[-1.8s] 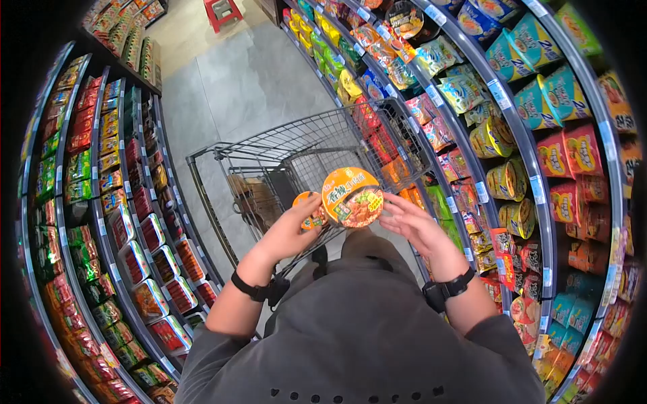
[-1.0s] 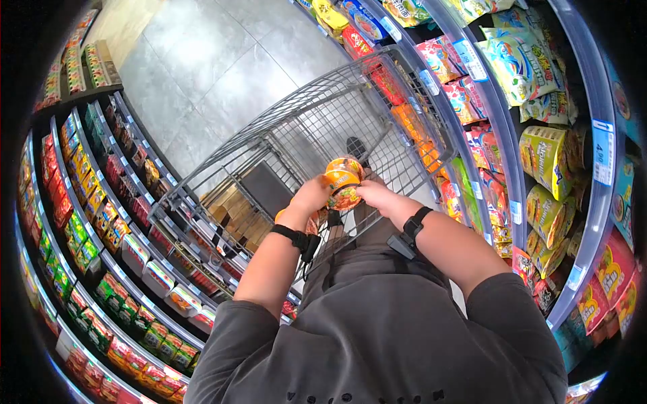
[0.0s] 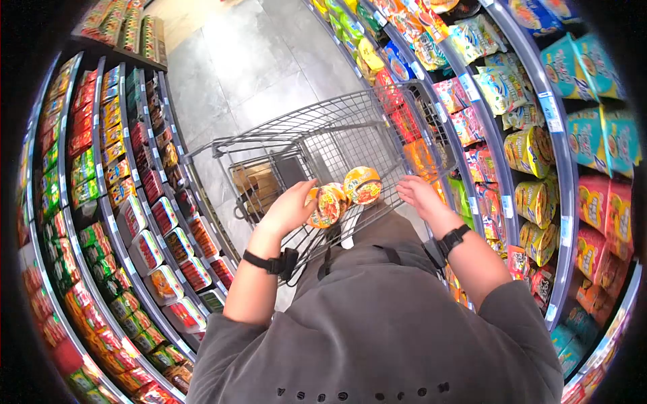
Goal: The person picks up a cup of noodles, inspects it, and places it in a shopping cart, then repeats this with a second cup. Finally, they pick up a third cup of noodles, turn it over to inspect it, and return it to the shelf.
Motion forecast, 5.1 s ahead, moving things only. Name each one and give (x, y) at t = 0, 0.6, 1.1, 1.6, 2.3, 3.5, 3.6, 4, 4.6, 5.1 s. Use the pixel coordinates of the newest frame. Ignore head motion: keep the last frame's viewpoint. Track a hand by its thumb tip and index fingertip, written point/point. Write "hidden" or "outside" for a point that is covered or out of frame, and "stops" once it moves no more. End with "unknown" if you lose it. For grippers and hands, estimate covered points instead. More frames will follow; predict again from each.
pink noodle cup: (622, 217) (622, 217) (622, 217) (622, 217) (622, 217) (577, 322) (562, 333) (512, 364) (462, 365) (359, 355)
left hand: (316, 201)/(315, 181) (314, 256)/(320, 237) (402, 278)/(410, 261) (491, 321)/(503, 313) (558, 284)/(577, 273) (552, 318)/(577, 301) (534, 331)/(561, 311) (477, 366)/(504, 353) (425, 368)/(447, 351) (321, 356)/(328, 336)
right hand: (406, 183)/(403, 176) (440, 281)/(437, 268) (469, 326)/(468, 315) (490, 355)/(491, 345) (552, 340)/(557, 320) (557, 346)/(569, 317) (546, 355)/(558, 328) (505, 373)/(514, 348) (466, 369)/(471, 345) (395, 363)/(391, 328)

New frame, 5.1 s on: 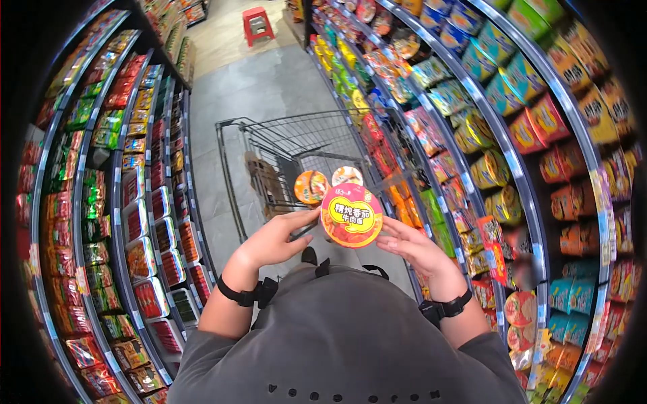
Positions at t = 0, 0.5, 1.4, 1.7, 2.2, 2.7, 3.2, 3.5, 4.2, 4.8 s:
pink noodle cup: (351, 215) (312, 190) (347, 173) stops
orange noodle cup: (311, 187) (311, 187) (311, 187) (311, 187) (311, 187) (313, 187) (300, 171) (303, 150) (411, 180) (541, 273)
left hand: (309, 240)/(320, 208) (278, 204)/(289, 184) (331, 175)/(328, 174) (334, 178)/(329, 179) (321, 164)/(320, 163) (299, 187)/(295, 185) (284, 163)/(284, 154) (289, 162)/(286, 125) (411, 186)/(400, 136) (532, 280)/(549, 248)
right hand: (388, 242)/(378, 218) (348, 202)/(339, 194) (365, 170)/(361, 172) (367, 169)/(363, 171) (368, 167)/(367, 165) (325, 190)/(322, 194) (320, 171)/(312, 177) (348, 146)/(329, 151) (453, 226)/(446, 205) (538, 313)/(543, 290)

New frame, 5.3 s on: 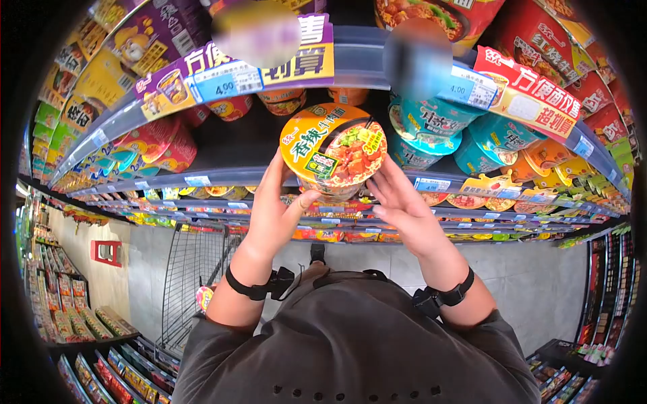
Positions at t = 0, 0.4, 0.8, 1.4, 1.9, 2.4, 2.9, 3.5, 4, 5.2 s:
pink noodle cup: (205, 297) (205, 297) (205, 297) (205, 297) (205, 297) (205, 297) (205, 297) (205, 297) (208, 300) (168, 338)
orange noodle cup: (333, 149) (338, 133) (342, 141) (350, 128) stops
left hand: (322, 195)/(291, 143) (322, 152)/(301, 108) (327, 157)/(311, 122) (274, 219)/(260, 184) (215, 295)/(199, 278) (176, 360)/(163, 350) (185, 368)/(176, 359) (196, 336)/(193, 328) (210, 313)/(210, 309) (164, 349)/(152, 326)
right hand: (374, 212)/(379, 148) (367, 178)/(378, 123) (372, 181)/(381, 127) (389, 224)/(375, 209) (326, 263)/(312, 257) (218, 315)/(213, 311) (191, 333)/(190, 324) (201, 297)/(205, 291) (207, 297)/(212, 289) (168, 334)/(175, 328)

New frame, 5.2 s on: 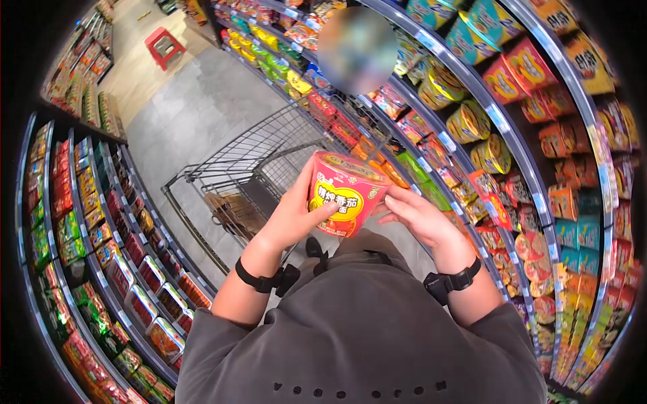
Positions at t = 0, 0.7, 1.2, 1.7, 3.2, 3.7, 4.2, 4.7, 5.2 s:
pink noodle cup: (346, 194) (494, 206) (546, 188) (555, 146) (532, 120) stops
left hand: (338, 206)/(318, 156) (490, 219)/(493, 172) (530, 202)/(542, 170) (545, 156)/(552, 132) (502, 156)/(513, 135) (441, 203)/(441, 181) (301, 246)/(291, 223) (214, 270)/(201, 252) (247, 235)/(237, 219)
right hand: (388, 196)/(370, 191) (505, 227)/(493, 213) (545, 234)/(548, 205) (555, 186)/(563, 164) (549, 208)/(546, 195) (515, 231)/(509, 222) (460, 222)/(449, 216) (345, 223)/(333, 215) (325, 195)/(317, 189)

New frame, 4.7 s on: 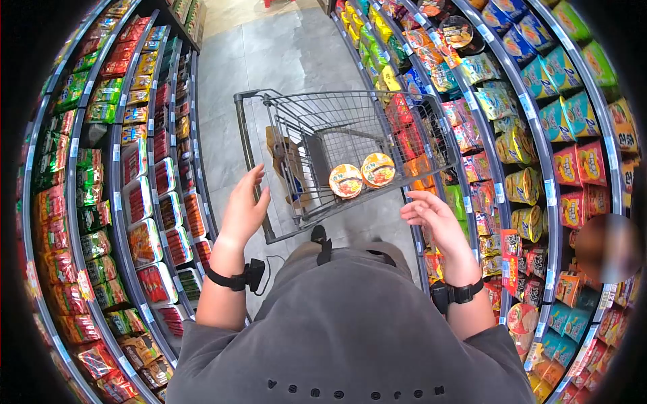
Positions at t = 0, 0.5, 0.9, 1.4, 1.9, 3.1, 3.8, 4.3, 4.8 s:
orange noodle cup: (346, 181) (346, 181) (346, 181) (344, 182) (338, 168) (389, 180) (517, 268) (555, 281) (575, 259)
left hand: (265, 189)/(262, 164) (305, 177)/(302, 159) (328, 178)/(327, 171) (336, 181)/(333, 181) (329, 166)/(324, 157) (381, 212)/(372, 133) (509, 287)/(537, 237) (541, 296)/(571, 266) (564, 268)/(579, 240)
right hand: (418, 206)/(408, 196) (400, 178)/(393, 170) (364, 177)/(359, 178) (355, 187)/(355, 188) (358, 176)/(350, 173) (442, 207)/(425, 189) (506, 302)/(510, 279) (538, 314)/(552, 294) (561, 289)/(573, 278)

